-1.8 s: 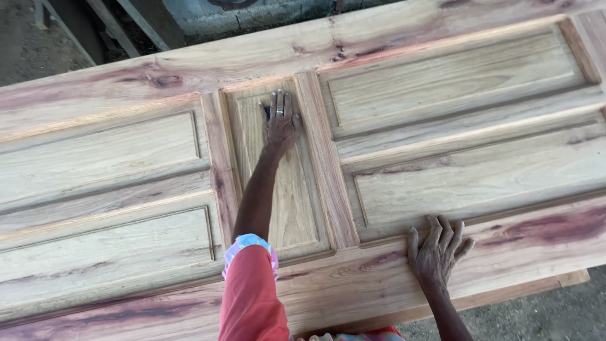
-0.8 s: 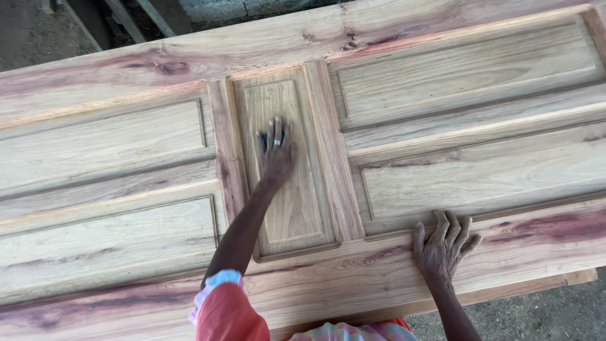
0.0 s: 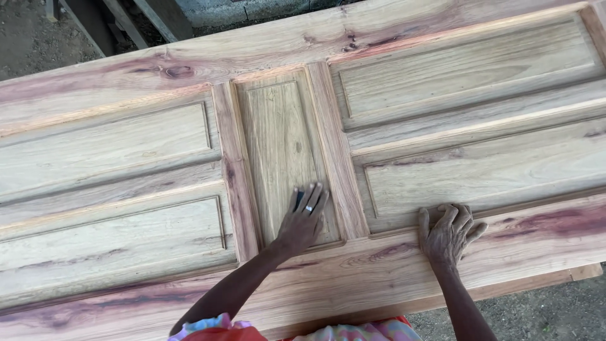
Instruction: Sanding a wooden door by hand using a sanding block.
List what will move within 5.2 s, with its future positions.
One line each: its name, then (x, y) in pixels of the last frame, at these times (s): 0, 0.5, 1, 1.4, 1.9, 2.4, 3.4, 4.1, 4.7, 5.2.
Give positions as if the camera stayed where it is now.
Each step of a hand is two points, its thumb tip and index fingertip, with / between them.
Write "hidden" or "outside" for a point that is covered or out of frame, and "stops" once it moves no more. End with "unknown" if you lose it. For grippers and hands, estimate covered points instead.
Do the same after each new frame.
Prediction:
small dark sanding block: (299, 198) (274, 115) (288, 161) (286, 174) (258, 107) (270, 205) (269, 176) (368, 261) (222, 293) (314, 274)
left hand: (322, 214)/(325, 187) (300, 124)/(297, 100) (313, 175)/(311, 148) (310, 192)/(312, 166) (284, 106)/(270, 88) (299, 206)/(285, 183) (295, 181)/(285, 157) (404, 276)/(391, 247) (254, 273)/(239, 257) (344, 263)/(324, 247)
right hand: (423, 211)/(443, 209) (425, 213)/(445, 210) (424, 211)/(444, 209) (423, 211)/(443, 208) (425, 213)/(444, 210) (424, 211)/(444, 209) (425, 211)/(445, 212) (429, 208)/(446, 198) (529, 221)/(551, 205) (531, 221)/(554, 205)

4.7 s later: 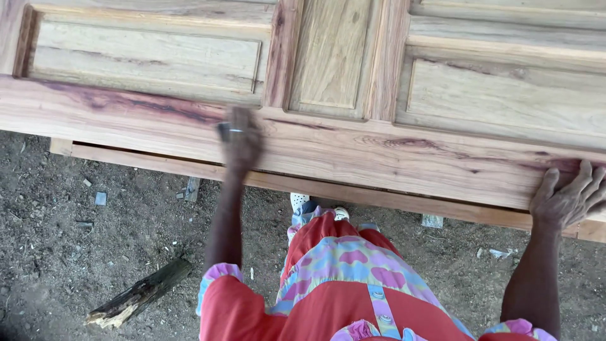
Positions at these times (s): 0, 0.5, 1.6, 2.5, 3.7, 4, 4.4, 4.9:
small dark sanding block: (224, 131) (310, 143) (242, 142) (213, 133) (216, 139) (185, 148) (362, 145) (294, 130)
left hand: (258, 126)/(248, 107) (343, 144)/(329, 121) (278, 131)/(256, 113) (247, 126)/(232, 105) (248, 135)/(238, 113) (220, 130)/(196, 115) (390, 161)/(389, 133) (326, 145)/(321, 116)
right hand: (552, 165)/(587, 160) (554, 167)/(590, 160) (555, 175)/(589, 163) (557, 175)/(590, 164) (549, 175)/(580, 165) (545, 171)/(575, 161) (546, 171)/(578, 162) (536, 162)/(568, 154)

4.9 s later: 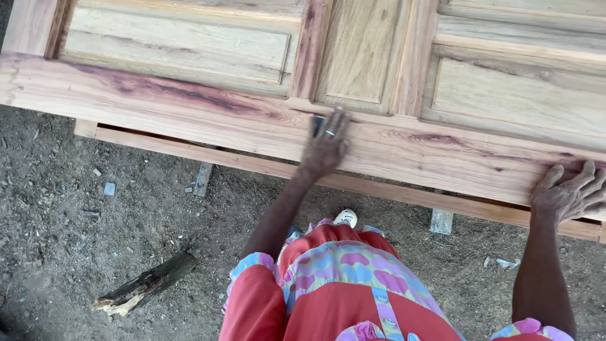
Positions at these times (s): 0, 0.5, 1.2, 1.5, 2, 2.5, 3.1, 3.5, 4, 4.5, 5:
small dark sanding block: (318, 125) (207, 105) (227, 108) (304, 130) (127, 105) (283, 120) (178, 110) (164, 111) (297, 139) (132, 120) (291, 128)
left hand: (349, 141)/(347, 112) (238, 107)/(229, 85) (258, 112)/(248, 89) (321, 152)/(328, 128) (164, 93)/(148, 77) (312, 137)/(309, 109) (212, 114)/(203, 90) (201, 106)/(182, 86) (319, 164)/(321, 135) (174, 112)/(161, 94) (315, 148)/(317, 120)
right hand: (557, 167)/(590, 161) (457, 141)/(487, 141) (448, 142)/(478, 141) (448, 142)/(478, 140) (450, 142)/(478, 137) stops

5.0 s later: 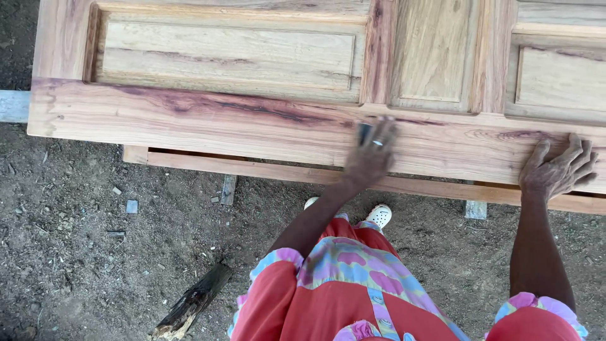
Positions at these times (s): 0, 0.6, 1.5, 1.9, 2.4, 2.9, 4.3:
small dark sanding block: (365, 134) (219, 106) (345, 119) (179, 118) (329, 123) (236, 110) (181, 115)
left hand: (396, 155)/(396, 124) (255, 105)/(242, 81) (373, 137)/(375, 109) (221, 105)/(201, 88) (362, 138)/(356, 110) (271, 110)/(261, 88) (193, 114)/(169, 100)

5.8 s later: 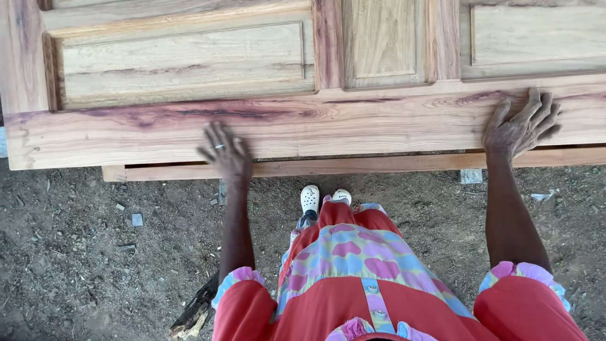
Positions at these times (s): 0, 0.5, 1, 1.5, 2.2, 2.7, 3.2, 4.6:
left hand: (243, 135)/(222, 119) (403, 153)/(400, 123) (241, 137)/(229, 116) (367, 134)/(356, 106) (274, 146)/(273, 121) (134, 134)/(128, 113) (183, 123)/(163, 102) (248, 117)/(234, 87)
right hand: (505, 95)/(536, 88) (505, 97)/(533, 88) (504, 96)/(535, 88) (503, 98)/(531, 87) (495, 98)/(527, 91) (411, 95)/(444, 93) (409, 96)/(442, 98) (414, 101)/(445, 94)

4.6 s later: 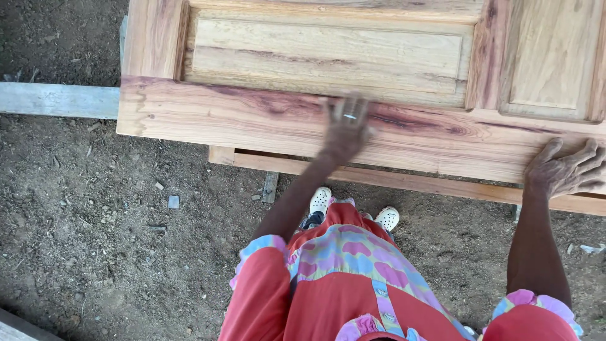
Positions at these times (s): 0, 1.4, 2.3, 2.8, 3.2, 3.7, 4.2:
left hand: (374, 130)/(368, 98) (426, 145)/(430, 117) (281, 113)/(261, 91) (363, 158)/(363, 130) (249, 123)/(233, 103) (261, 128)/(239, 109) (352, 160)/(350, 132)
right hand: (558, 142)/(595, 140) (558, 139)/(593, 143) (555, 139)/(589, 140) (557, 144)/(593, 141) (553, 145)/(588, 142) (549, 149)/(584, 145) (551, 151)/(584, 149)

